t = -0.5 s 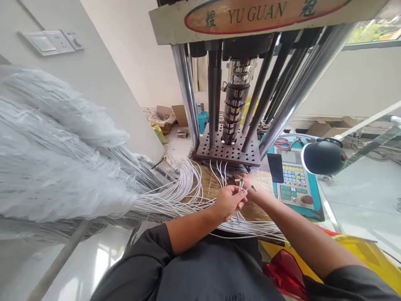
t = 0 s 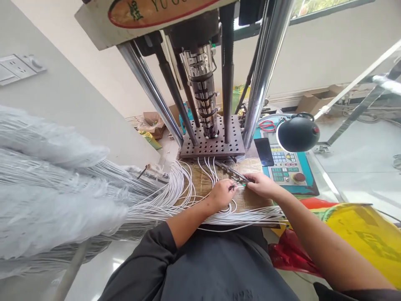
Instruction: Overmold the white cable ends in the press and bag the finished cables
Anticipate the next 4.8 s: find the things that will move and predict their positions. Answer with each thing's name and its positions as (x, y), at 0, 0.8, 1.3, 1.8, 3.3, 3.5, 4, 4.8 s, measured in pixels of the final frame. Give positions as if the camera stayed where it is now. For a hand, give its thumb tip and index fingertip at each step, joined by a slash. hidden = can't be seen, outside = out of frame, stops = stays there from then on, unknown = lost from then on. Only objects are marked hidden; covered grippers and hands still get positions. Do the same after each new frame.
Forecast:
bunch of four white cables: (232, 199) (232, 201) (232, 202) (231, 202) (226, 191) (225, 191) (227, 198) (227, 200)
dark metal connector holder bar: (233, 172) (239, 176) (238, 176) (238, 175) (240, 176) (239, 175) stops
left hand: (236, 188)/(236, 190) (235, 187)/(236, 190) (236, 190)/(235, 194) (235, 188)/(235, 193) (230, 173)/(231, 173) (227, 170)/(223, 171) (236, 181)/(234, 181) (232, 182)/(234, 186)

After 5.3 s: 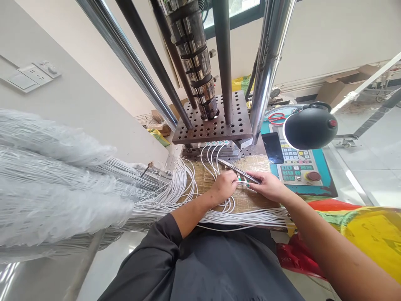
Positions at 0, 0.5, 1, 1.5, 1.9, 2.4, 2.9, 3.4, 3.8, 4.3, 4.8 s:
bunch of four white cables: (229, 201) (230, 201) (226, 186) (224, 191) stops
left hand: (236, 181)/(237, 185) (236, 179)/(237, 183) (234, 160)/(233, 163) (229, 169)/(231, 173) (234, 174)/(228, 181) (233, 174)/(226, 181) (232, 172)/(231, 176) (221, 163)/(221, 167) (221, 164)/(219, 166) (228, 170)/(223, 176) (229, 171)/(224, 176)

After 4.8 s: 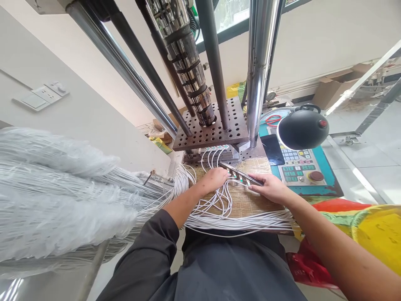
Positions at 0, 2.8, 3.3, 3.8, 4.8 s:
bunch of four white cables: (211, 157) (201, 163) (194, 170) (166, 181) hidden
dark metal connector holder bar: (242, 175) (231, 178) (231, 178) (234, 178) (241, 177)
dark metal connector holder bar: hidden (190, 151) (193, 160) (195, 169) (187, 164)
left hand: (230, 175)/(225, 180) (213, 159)/(212, 163) (207, 166)/(205, 171) (185, 159)/(188, 158) (234, 177)/(237, 173)
right hand: (250, 187)/(244, 176) (215, 151)/(218, 147) unknown

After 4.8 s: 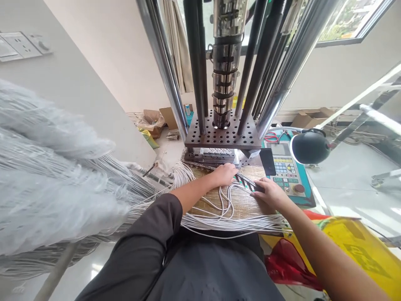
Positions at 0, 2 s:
bunch of four white cables: (227, 199) (213, 181)
dark metal connector holder bar: (248, 181) (223, 152)
left hand: (236, 181)/(238, 178) (218, 155)/(224, 148)

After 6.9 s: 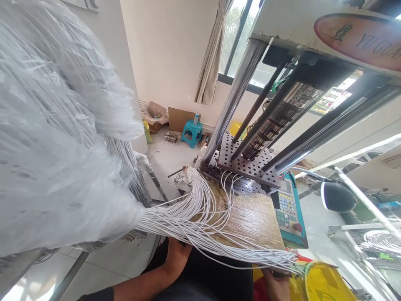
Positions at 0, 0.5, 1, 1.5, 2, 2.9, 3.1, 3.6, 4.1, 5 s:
bunch of white cables: hidden hidden hidden (253, 254) (258, 249) (285, 226) (290, 218) (284, 226) (285, 232) (308, 265)
left hand: (193, 237)/(185, 221) (193, 238)/(185, 220) (192, 237)/(185, 223) (246, 263)/(251, 249) (251, 246)/(247, 245) (288, 232)/(270, 231) (288, 226)/(273, 228) (278, 228)/(264, 230) (279, 241)/(264, 242) (310, 271)/(292, 270)

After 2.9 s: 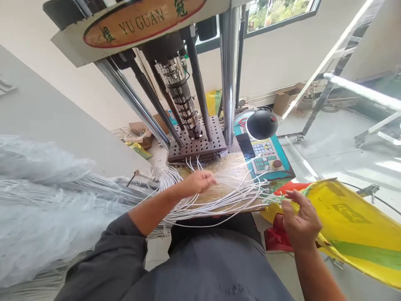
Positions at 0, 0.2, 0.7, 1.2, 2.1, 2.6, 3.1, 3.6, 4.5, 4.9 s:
bunch of white cables: (219, 177) (221, 168) (222, 176) (221, 182) (245, 198) (256, 184) (246, 189) (238, 184) (251, 183) (247, 185)
left hand: (217, 181)/(211, 187) (214, 177)/(211, 183) (212, 182)/(207, 188) (210, 193)/(208, 198) (243, 203)/(239, 208) (251, 190)/(243, 196) (249, 198)/(242, 198) (242, 182)/(235, 186) (255, 185)/(253, 190) (253, 187)/(251, 192)
right hand: (283, 202)/(291, 190) (272, 205)/(270, 199) (226, 204)/(235, 184) (262, 189)/(259, 178) (263, 175)/(261, 164) (289, 170)/(264, 163) (272, 180)/(265, 156) (284, 178)/(277, 165) (259, 158)/(258, 146) (251, 167)/(242, 157)

